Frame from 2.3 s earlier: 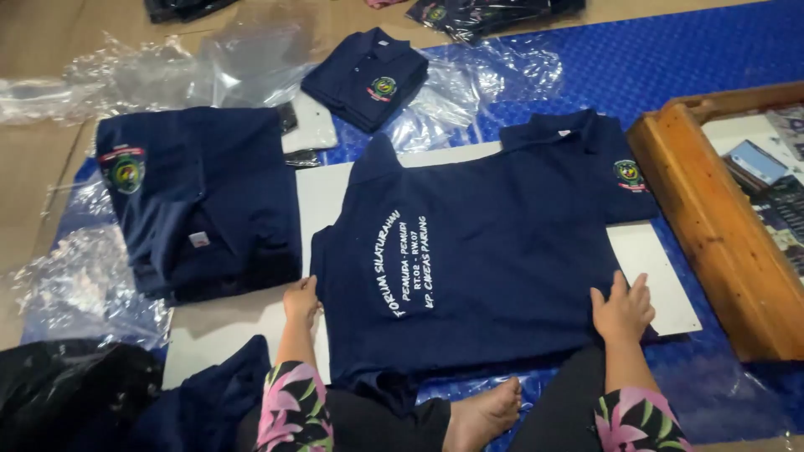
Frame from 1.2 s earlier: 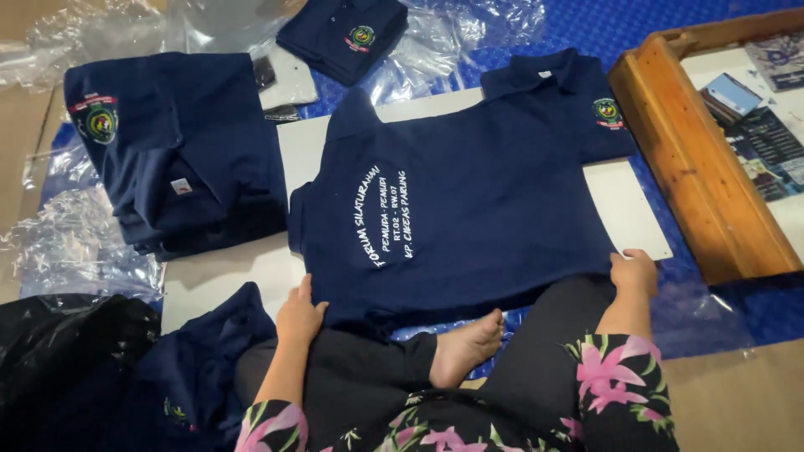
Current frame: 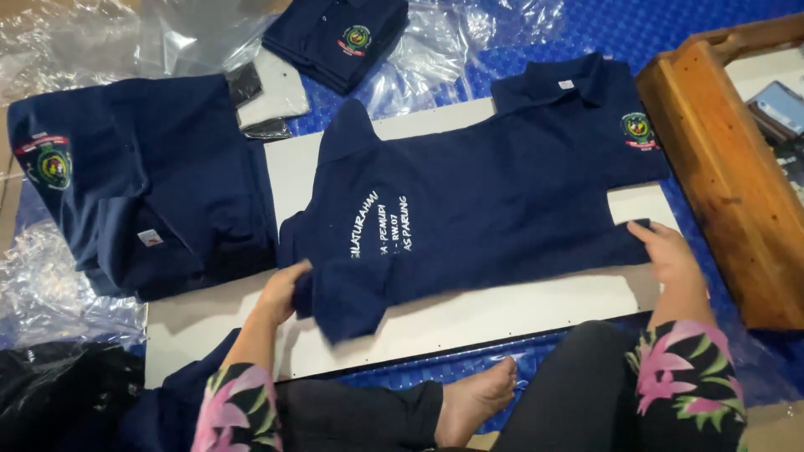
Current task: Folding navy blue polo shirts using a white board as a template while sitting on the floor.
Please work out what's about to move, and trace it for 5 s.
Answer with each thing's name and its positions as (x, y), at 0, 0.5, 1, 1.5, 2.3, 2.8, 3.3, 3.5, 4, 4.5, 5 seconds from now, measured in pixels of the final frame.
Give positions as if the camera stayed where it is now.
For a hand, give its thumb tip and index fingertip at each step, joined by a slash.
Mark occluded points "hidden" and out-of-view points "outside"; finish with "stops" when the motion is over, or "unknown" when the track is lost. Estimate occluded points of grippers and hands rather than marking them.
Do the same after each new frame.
navy polo shirt with white back lettering: (462, 211) (448, 217) (457, 245) (464, 245) (463, 257) stops
left hand: (310, 263)/(314, 268) (306, 279)/(303, 279) (310, 321)/(306, 321) (336, 326)/(327, 327) (330, 331)/(336, 338) (327, 321)/(330, 328) (315, 308)/(315, 294) (332, 309)/(328, 299) (334, 314)/(330, 304) (334, 316)/(332, 308) (335, 315)/(338, 315)
right hand: (629, 224)/(628, 226) (610, 221)/(620, 228) (617, 244)/(640, 248) (435, 311)/(437, 310) (392, 329)/(399, 321) (407, 303)/(409, 307) (409, 292)/(413, 286) (380, 315)/(387, 324) (386, 310)/(377, 303) (384, 327)/(389, 334) (398, 311)/(408, 325)

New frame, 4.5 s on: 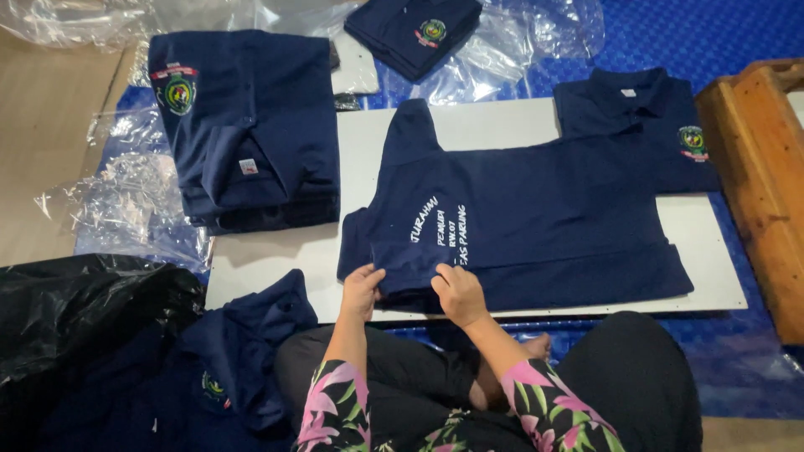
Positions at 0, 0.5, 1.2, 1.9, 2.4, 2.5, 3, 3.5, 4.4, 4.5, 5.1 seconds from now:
left hand: (384, 271)/(381, 265) (390, 266)/(391, 268) (338, 272)/(333, 269) (359, 286)/(355, 286) (364, 282)/(358, 279) (367, 278)/(360, 287) (355, 269)/(351, 272) (367, 214)/(357, 214) (377, 179)/(365, 188) (383, 185)/(369, 194) (369, 168)/(360, 187)
right hand: (438, 278)/(441, 286) (447, 272)/(453, 287) (482, 255)/(487, 244) (645, 269)/(643, 264) (618, 267)/(633, 252) (625, 262)/(640, 248) (621, 264)/(646, 248) (612, 234)/(631, 215) (591, 157)/(593, 144) (601, 156)/(593, 143) (606, 151)/(592, 141)

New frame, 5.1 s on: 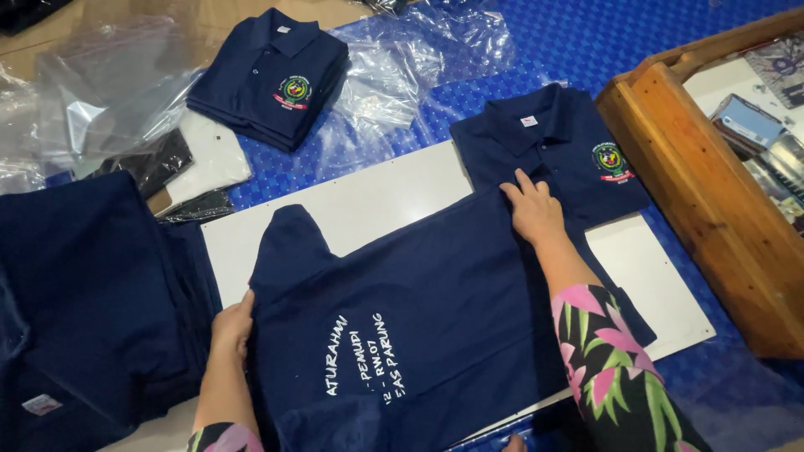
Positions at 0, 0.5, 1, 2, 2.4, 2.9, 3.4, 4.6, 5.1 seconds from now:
navy polo shirt with white back lettering: (433, 329) (433, 327) (425, 328) (428, 355) (438, 362) (468, 359) (477, 370) (474, 357) (469, 374)
left hand: (254, 290)/(255, 308) (233, 289)/(224, 299) (268, 282)/(257, 283) (245, 397)/(263, 379) (275, 412)/(239, 379) (254, 377)/(260, 384) (271, 397)/(268, 395) (255, 337)/(253, 352) (265, 394)/(273, 415)
right hand: (522, 200)/(504, 188) (520, 206)/(503, 191) (531, 191)/(511, 173) (585, 286)/(563, 263) (551, 310)/(554, 271) (402, 316)/(409, 313) (375, 435)/(365, 430) (486, 308)/(503, 280) (469, 308)/(481, 283)

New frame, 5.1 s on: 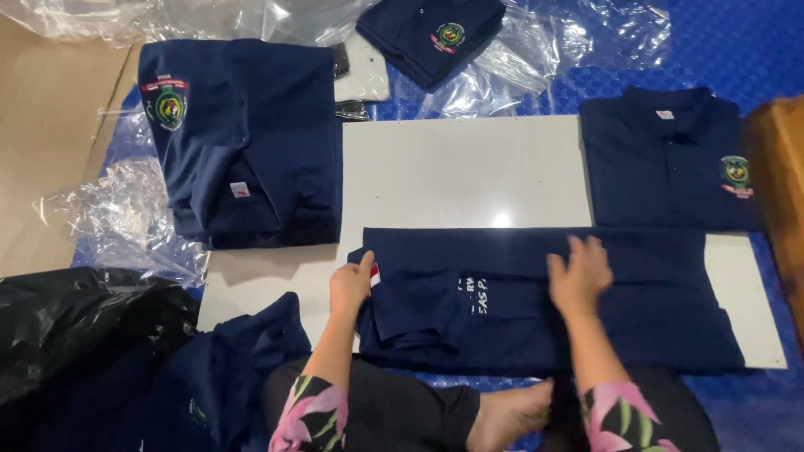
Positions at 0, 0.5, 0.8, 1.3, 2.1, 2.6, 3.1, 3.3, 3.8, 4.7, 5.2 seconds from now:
navy polo shirt with white back lettering: (540, 301) (534, 303) (536, 305) (505, 297) (505, 293) (512, 289) (507, 288) (508, 288) (494, 294) (503, 282) (493, 280)
left hand: (374, 254)/(369, 277) (381, 268)/(361, 276) (357, 261)/(355, 258) (407, 279)/(389, 248) (402, 281)/(385, 250) (399, 280)/(384, 251) (393, 282)/(380, 252) (391, 284)/(378, 253) (392, 284)/(379, 253) (398, 278)/(382, 247) (392, 272)/(374, 241)
right hand: (554, 256)/(573, 238) (416, 331)/(423, 292) (427, 300)/(436, 273) (549, 267)/(571, 241) (661, 268)/(680, 274) (702, 245)/(686, 266) (686, 232)/(676, 254) (691, 229)/(693, 236) (636, 202)/(667, 188) (646, 228)/(670, 239) (682, 288)/(683, 277)

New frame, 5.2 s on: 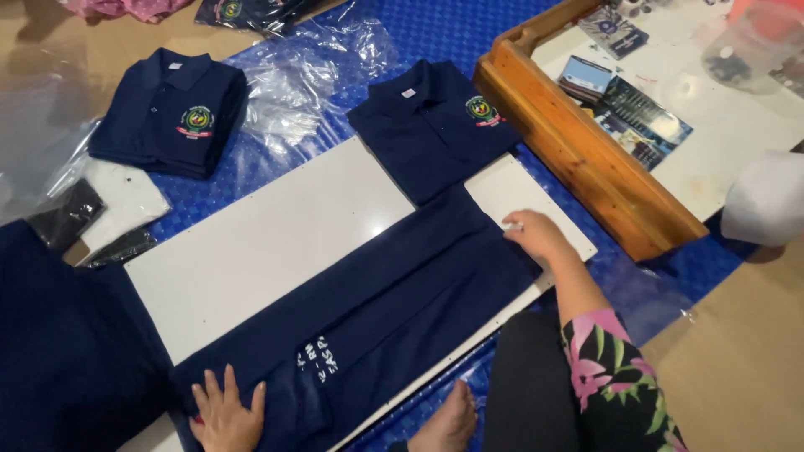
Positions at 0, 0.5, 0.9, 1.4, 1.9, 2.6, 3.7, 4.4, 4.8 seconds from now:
navy polo shirt with white back lettering: (362, 326) (372, 325) (378, 325) (377, 326) (376, 325) (377, 329) (385, 320) (383, 316) (387, 313)
left hand: (263, 385)/(227, 366) outside outside outside outside outside (196, 379)/(207, 362) (205, 338)/(213, 362) (190, 343)/(199, 345)
right hand: (505, 235)/(503, 224) (478, 285)/(478, 254) (479, 284)/(502, 243) (478, 290)/(494, 250) (476, 290)/(493, 250) (476, 290)/(495, 250) (459, 235)/(465, 212) (462, 227)/(471, 200) (445, 236)/(449, 204)

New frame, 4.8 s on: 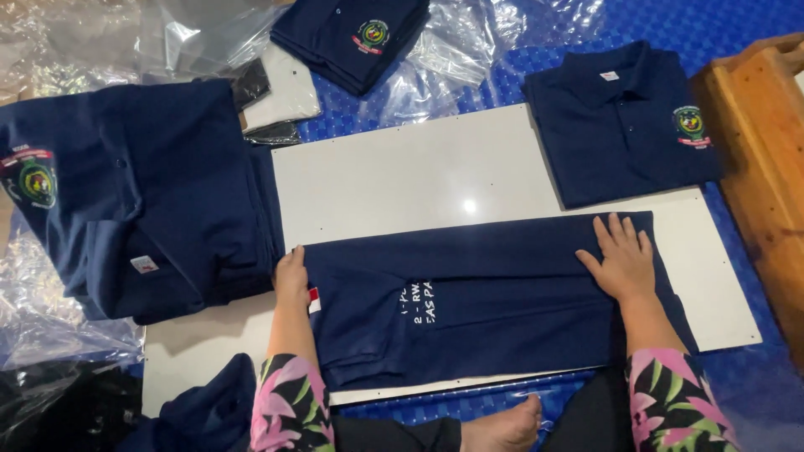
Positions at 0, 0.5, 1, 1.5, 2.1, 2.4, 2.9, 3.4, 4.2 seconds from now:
left hand: (299, 245)/(303, 249) (292, 276)/(301, 281) (317, 286)/(311, 291) (322, 289)/(298, 281) (356, 296)/(332, 267) (282, 322)/(282, 314) (303, 366)/(303, 368) (310, 369)/(300, 373) (386, 295)/(368, 262)
right hand: (578, 251)/(597, 218) (575, 248)/(596, 221) (374, 353)/(369, 340) (379, 319)/(386, 301) (363, 313)/(381, 269) (449, 291)/(460, 248) (576, 331)/(603, 295) (636, 316)/(650, 289) (641, 259)/(653, 263)

